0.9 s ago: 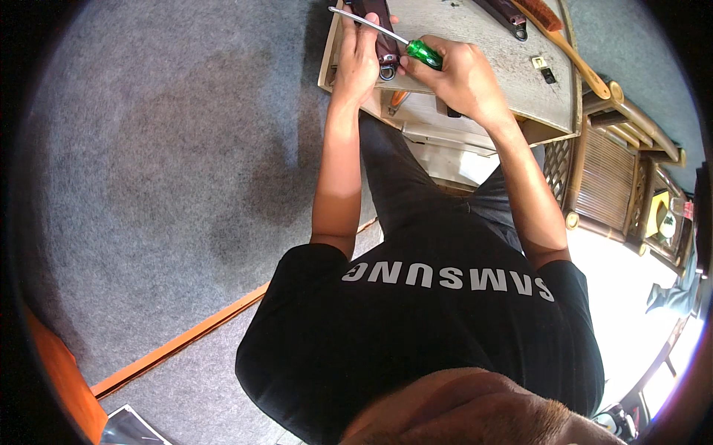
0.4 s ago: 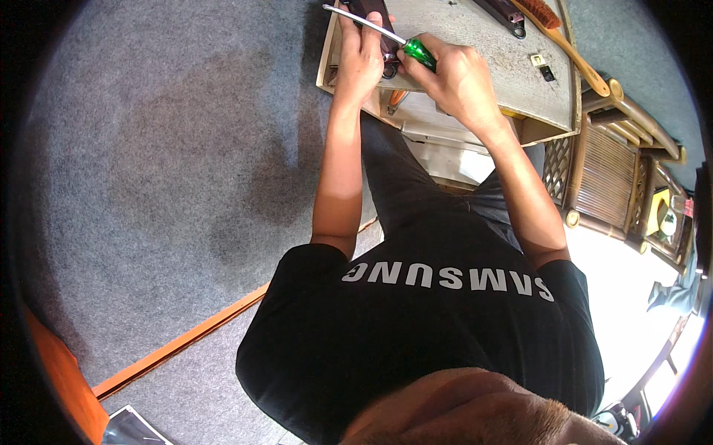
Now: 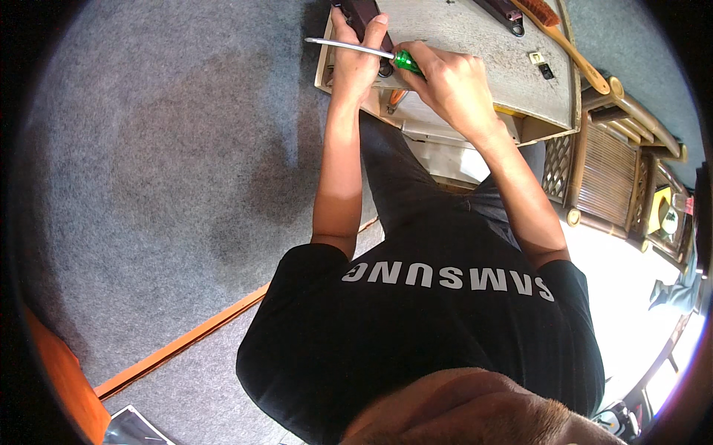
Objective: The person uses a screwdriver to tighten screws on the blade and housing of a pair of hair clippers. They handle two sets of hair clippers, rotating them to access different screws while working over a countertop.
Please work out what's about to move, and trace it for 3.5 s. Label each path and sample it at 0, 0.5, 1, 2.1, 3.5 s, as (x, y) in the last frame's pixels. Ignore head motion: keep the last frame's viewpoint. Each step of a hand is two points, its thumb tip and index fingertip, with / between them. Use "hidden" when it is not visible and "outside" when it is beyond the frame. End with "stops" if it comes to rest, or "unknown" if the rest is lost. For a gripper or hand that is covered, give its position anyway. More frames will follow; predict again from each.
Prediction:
dark maroon hair clipper: (364, 16) (366, 30) (373, 32) (374, 27) (367, 18)
green-handled screwdriver: (400, 59) (434, 33) (423, 43) (411, 47) (424, 36)
left hand: (381, 19)/(368, 11) (361, 20)/(370, 14) (370, 24)/(369, 14) (379, 25)/(348, 4) (386, 39)/(373, 4)
right hand: (402, 70)/(410, 56) (413, 44)/(425, 46) (406, 58)/(417, 56) (402, 66)/(413, 61) (418, 51)/(425, 38)

